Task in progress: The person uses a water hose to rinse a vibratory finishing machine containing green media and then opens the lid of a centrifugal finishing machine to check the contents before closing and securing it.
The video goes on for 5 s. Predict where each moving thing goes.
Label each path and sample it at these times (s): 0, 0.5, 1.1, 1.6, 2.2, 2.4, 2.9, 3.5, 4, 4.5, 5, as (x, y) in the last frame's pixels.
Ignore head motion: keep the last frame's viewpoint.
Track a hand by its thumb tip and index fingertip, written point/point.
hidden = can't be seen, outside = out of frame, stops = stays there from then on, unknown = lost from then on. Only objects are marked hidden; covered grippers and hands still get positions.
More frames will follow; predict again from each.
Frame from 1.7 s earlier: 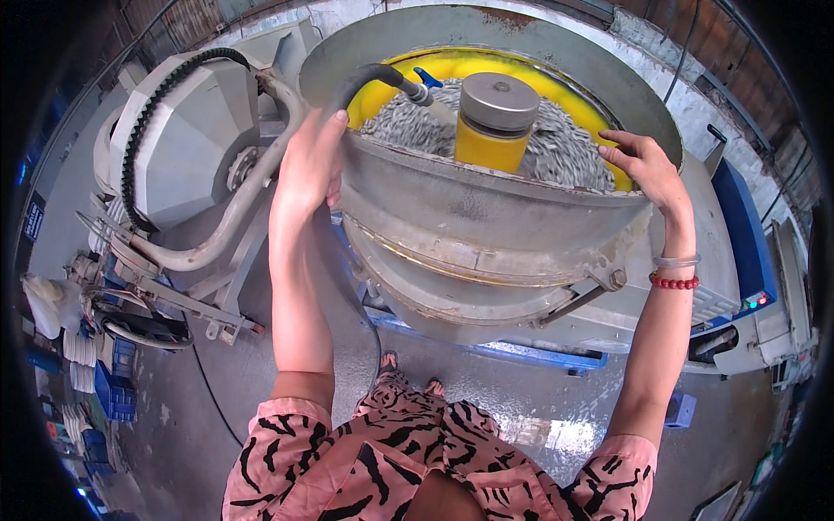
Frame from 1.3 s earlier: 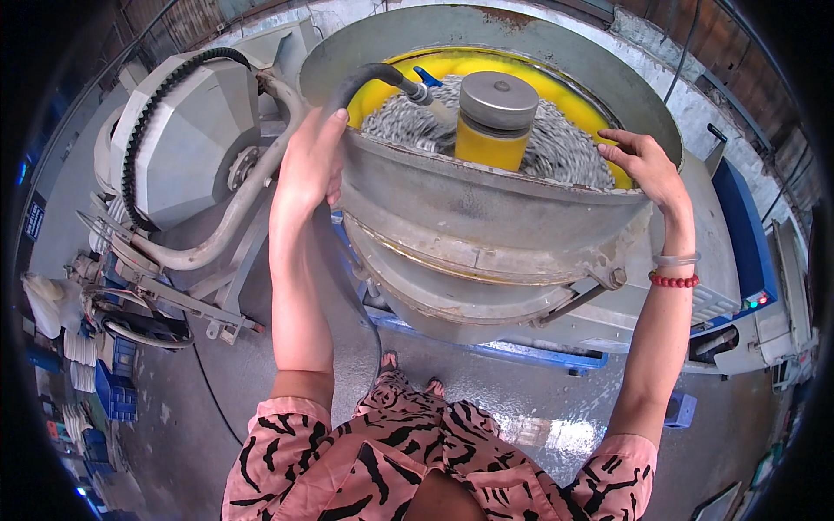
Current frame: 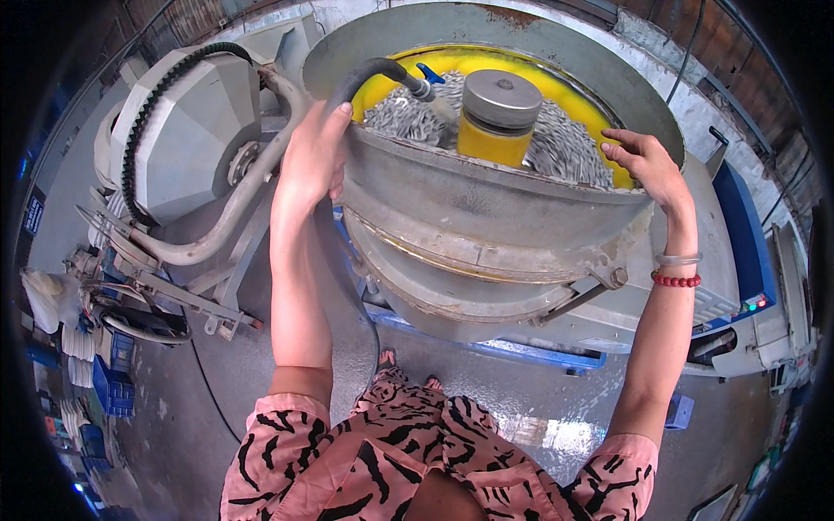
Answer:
left hand: (345, 109)/(349, 110) (344, 111)/(346, 111) (342, 105)/(341, 118) (337, 105)/(337, 114) (338, 101)/(343, 115) (344, 100)/(346, 115) (349, 108)/(341, 108) (350, 109)/(339, 106) (364, 103)/(361, 104) (371, 107)/(367, 114) (358, 109)/(348, 108)
right hand: (605, 147)/(609, 137) (603, 146)/(606, 134) (599, 144)/(605, 132) (607, 140)/(611, 126) (607, 134)/(609, 122) (606, 138)/(610, 125) (609, 138)/(608, 130) (610, 141)/(608, 131) (627, 133)/(623, 125) (633, 134)/(627, 124) (614, 153)/(612, 137)

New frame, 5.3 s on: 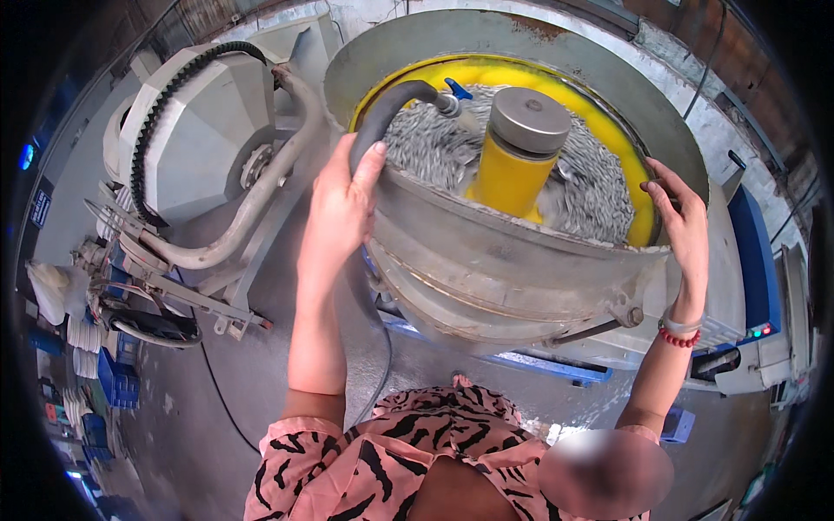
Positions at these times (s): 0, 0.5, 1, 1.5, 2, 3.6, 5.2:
dark gray water hose with blue valve: (378, 117) (372, 116) (370, 115) (370, 116) (372, 115) hidden (388, 103)
right hand: (653, 186)/(651, 164) (658, 178)/(656, 155) (650, 179)/(646, 160) (645, 180)/(642, 164) (643, 181)/(640, 166) (649, 189)/(662, 144) unknown

